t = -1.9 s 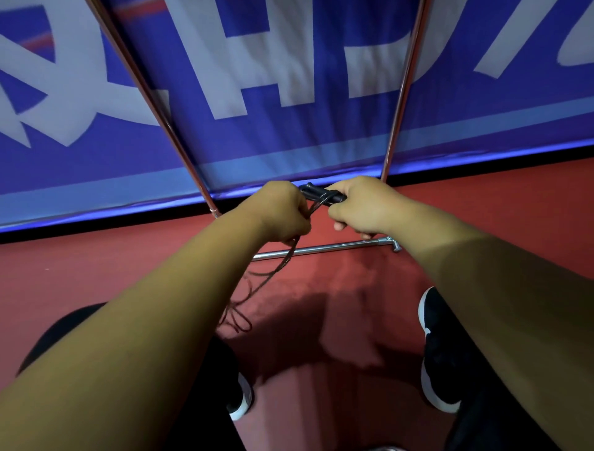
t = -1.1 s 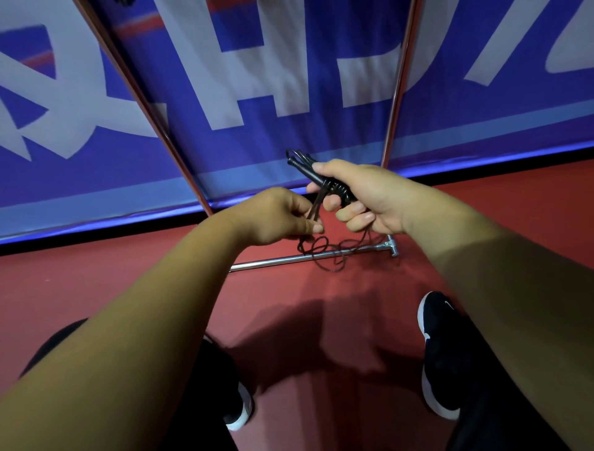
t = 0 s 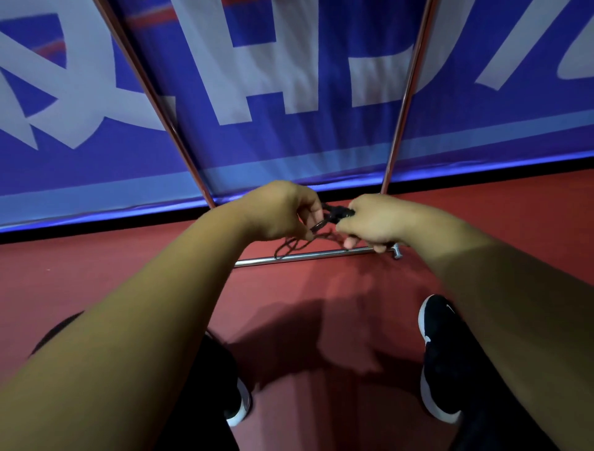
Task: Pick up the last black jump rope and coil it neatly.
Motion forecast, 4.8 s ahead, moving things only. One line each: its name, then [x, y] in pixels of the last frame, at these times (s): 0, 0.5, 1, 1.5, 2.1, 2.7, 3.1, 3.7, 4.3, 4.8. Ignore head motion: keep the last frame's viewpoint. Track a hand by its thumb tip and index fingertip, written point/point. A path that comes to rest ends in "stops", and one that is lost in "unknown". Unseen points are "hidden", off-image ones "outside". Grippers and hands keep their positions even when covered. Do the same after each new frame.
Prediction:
black jump rope: [334, 215] [328, 190] [330, 190] [323, 197] [331, 191] [325, 182] [338, 173] [339, 171] [352, 165] [331, 170]
left hand: [307, 238]/[317, 223] [309, 215]/[305, 225] [323, 195]/[324, 209] [308, 186]/[312, 189] [308, 169]/[309, 175] [303, 196]/[310, 213] [311, 176]/[302, 190] [301, 218]/[298, 211] [327, 217]/[328, 194] [310, 236]/[311, 236]
right hand: [343, 226]/[348, 233] [329, 204]/[337, 206] [337, 207]/[342, 216] [319, 212]/[327, 219] [320, 190]/[323, 208] [324, 183]/[331, 202] [337, 166]/[340, 186] [334, 158]/[342, 174] [349, 158]/[352, 172] [324, 175]/[334, 182]

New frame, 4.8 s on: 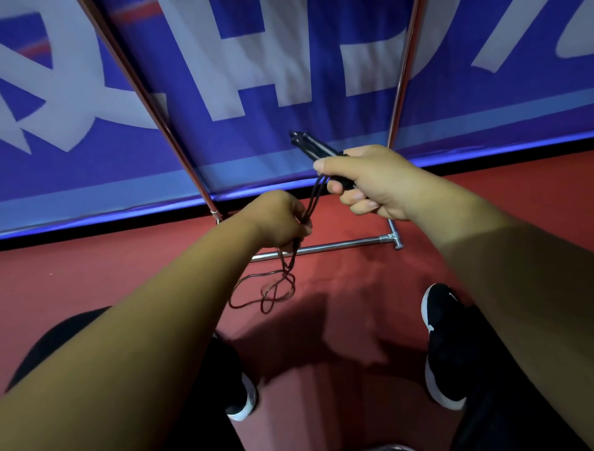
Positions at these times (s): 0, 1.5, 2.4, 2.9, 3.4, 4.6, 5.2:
black jump rope: [325, 161] [326, 200] [331, 187] [324, 188] [326, 181] [319, 243] [375, 163]
left hand: [307, 229]/[308, 229] [295, 235]/[303, 221] [322, 208]/[322, 210] [287, 228]/[300, 230] [316, 250]/[310, 246] [298, 189]/[280, 192] [233, 228]/[228, 225]
right hand: [317, 166]/[329, 173] [338, 215]/[343, 213] [330, 197]/[334, 202] [329, 205]/[329, 200] [315, 161]/[320, 185] [324, 254]/[329, 257] [378, 173]/[378, 179]

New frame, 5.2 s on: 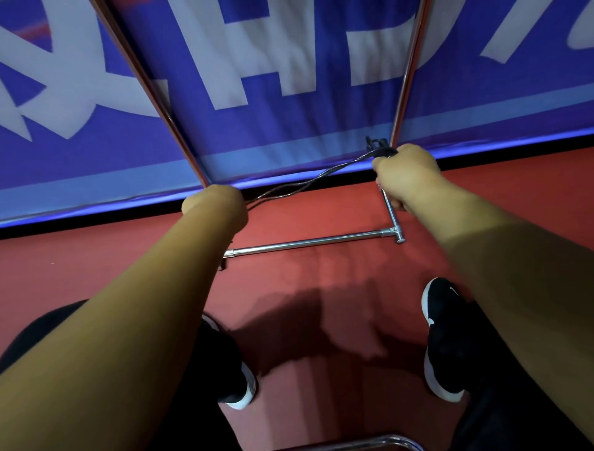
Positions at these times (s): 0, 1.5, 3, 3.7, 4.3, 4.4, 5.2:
black jump rope: [381, 152] [333, 177] [338, 175] [336, 173] [343, 165] [344, 161] [346, 155]
left hand: [235, 217]/[230, 215] [289, 219]/[284, 196] [318, 201]/[292, 210] [314, 167]/[321, 167] [299, 198]/[297, 193] [299, 201]/[295, 196] [310, 165]/[307, 190]
right hand: [383, 164]/[383, 170] [329, 185]/[341, 184] [336, 180]/[345, 188] [337, 184]/[343, 189] [334, 149]/[345, 164] [341, 140]/[344, 161] [343, 139]/[349, 154]

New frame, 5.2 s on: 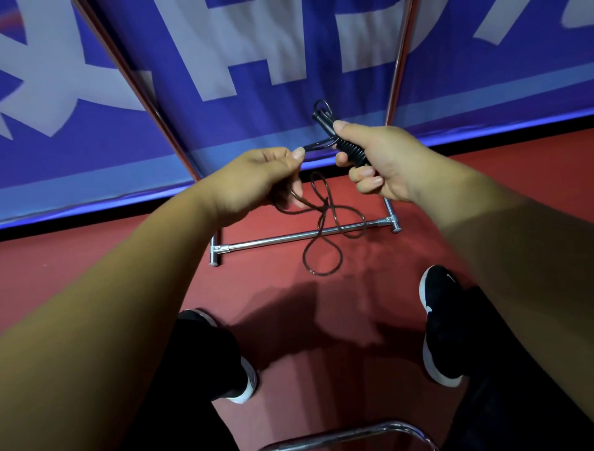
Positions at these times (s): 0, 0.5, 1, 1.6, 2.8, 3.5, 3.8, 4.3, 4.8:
black jump rope: [339, 143] [331, 153] [314, 223] [324, 181] [339, 149] [315, 200] [319, 227] [325, 241] [321, 189]
left hand: [301, 154]/[299, 181] [308, 193]/[310, 204] [296, 178]/[304, 180] [303, 218]/[298, 216] [291, 141]/[315, 174] [286, 197]/[289, 210] [290, 189]/[298, 191] [303, 188]/[312, 185] [260, 202]/[255, 201]
right hand: [335, 126]/[341, 142] [324, 138]/[332, 152] [302, 219]/[297, 237] [325, 184]/[326, 187] [328, 122]/[330, 151] [301, 192]/[313, 213] [303, 229]/[298, 250] [318, 258]/[331, 260] [320, 200]/[334, 209]

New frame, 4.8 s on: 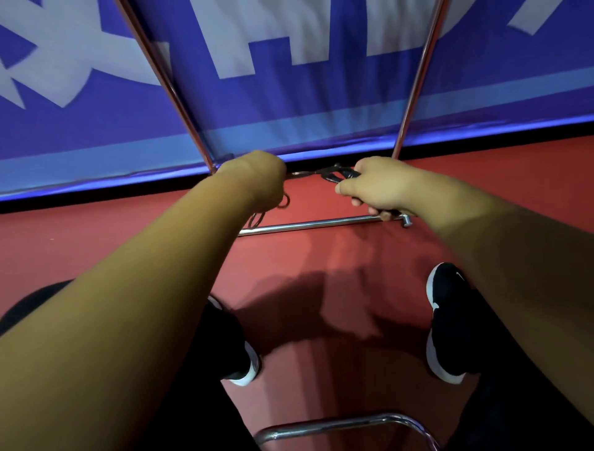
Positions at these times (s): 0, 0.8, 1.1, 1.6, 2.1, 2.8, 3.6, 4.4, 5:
black jump rope: [340, 175] [390, 141] [385, 129] [353, 145] [350, 142] [339, 160] [340, 211] [353, 153] [336, 177]
left hand: [276, 185]/[270, 184] [262, 189]/[232, 177] [318, 189]/[301, 150] [337, 186]/[339, 189] [317, 158]/[321, 174] [316, 186]/[308, 192] [309, 181]/[319, 173] [328, 147]/[341, 162] [307, 191]/[310, 197]
right hand: [339, 187]/[352, 196] [396, 153]/[391, 153] [384, 130]/[394, 140] [348, 149]/[365, 150] [339, 158]/[355, 156] [331, 143]/[334, 160] [321, 202]/[331, 221] [347, 125]/[340, 153] [319, 160]/[326, 180]

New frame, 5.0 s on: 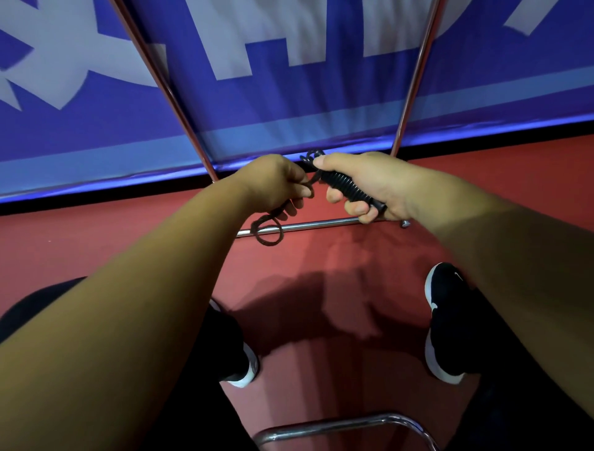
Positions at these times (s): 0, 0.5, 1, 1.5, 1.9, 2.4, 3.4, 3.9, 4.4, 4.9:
black jump rope: [332, 179] [333, 215] [335, 191] [341, 172] [350, 167] [351, 170] [338, 168] [363, 150] [382, 150] [370, 142]
left hand: [304, 193]/[307, 198] [309, 186]/[318, 182] [304, 192]/[304, 176] [314, 159]/[319, 169] [372, 188]/[340, 155] [376, 208]/[347, 154] [299, 171]/[296, 173] [287, 164]/[287, 168] [250, 118]/[247, 122] [267, 86]/[291, 104]
right hand: [316, 162]/[323, 181] [309, 204]/[300, 223] [315, 173]/[326, 191] [332, 149]/[329, 173] [339, 138]/[331, 161] [347, 140]/[326, 155] [325, 144]/[328, 162] [359, 131]/[354, 146] [385, 143]/[375, 150] [370, 124]/[363, 140]

